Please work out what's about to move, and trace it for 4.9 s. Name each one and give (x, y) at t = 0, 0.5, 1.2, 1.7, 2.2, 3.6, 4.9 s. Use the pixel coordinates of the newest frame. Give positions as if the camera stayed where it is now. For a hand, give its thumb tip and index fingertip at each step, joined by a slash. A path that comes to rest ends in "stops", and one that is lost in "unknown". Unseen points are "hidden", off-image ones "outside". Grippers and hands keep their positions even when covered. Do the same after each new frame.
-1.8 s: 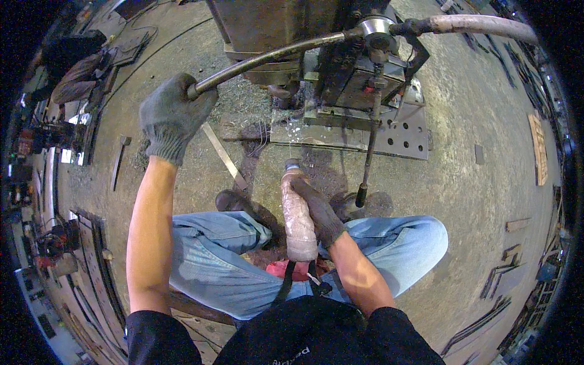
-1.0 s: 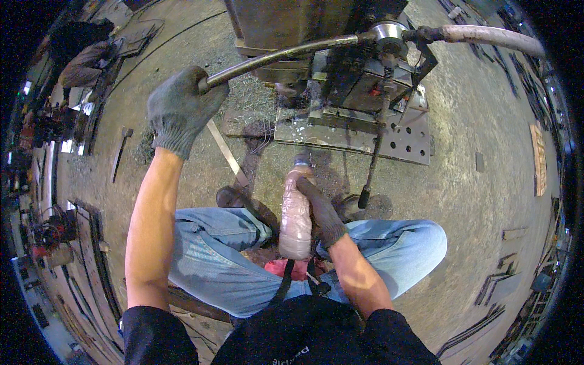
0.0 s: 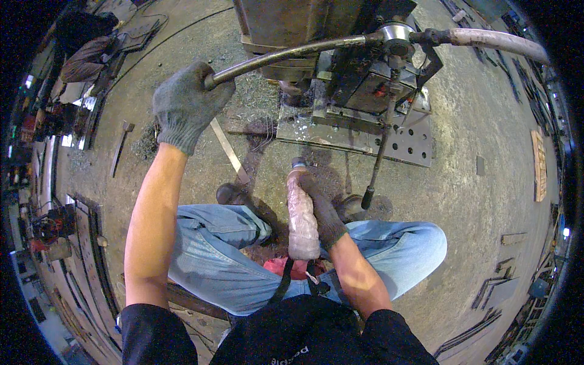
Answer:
metal drill feed lever: (297, 49) (297, 50) (298, 51) (298, 52) (299, 56) (306, 57) (306, 57)
left hand: (229, 85)/(206, 82) (230, 84)/(208, 81) (231, 85)/(208, 84) (232, 85)/(210, 83) (240, 92)/(221, 92) (246, 93)/(228, 92) (246, 94)/(226, 95)

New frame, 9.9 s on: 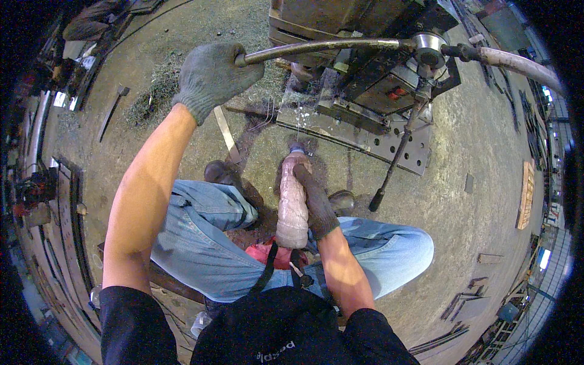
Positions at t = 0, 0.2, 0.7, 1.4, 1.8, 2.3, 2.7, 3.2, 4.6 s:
metal drill feed lever: (330, 44) (331, 44) (330, 44) (330, 44) (328, 42) (323, 41) (319, 38) (319, 37) (330, 45)

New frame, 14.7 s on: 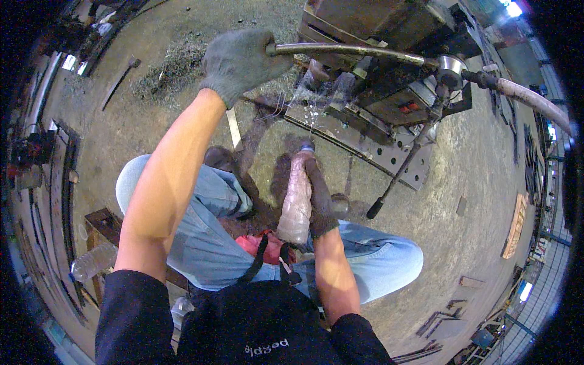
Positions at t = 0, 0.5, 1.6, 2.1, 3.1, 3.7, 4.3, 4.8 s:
plastic squeeze bottle with blue cap: (297, 196) (297, 197) (294, 198) (296, 196) (287, 187) (292, 197) (293, 196) (288, 195)
right hand: (305, 165)/(296, 163) (305, 164)/(294, 163) (307, 162)/(297, 163) (307, 162)/(298, 162) (286, 175)/(290, 163) (304, 162)/(292, 170) (303, 162)/(292, 165) (300, 166)/(291, 166)

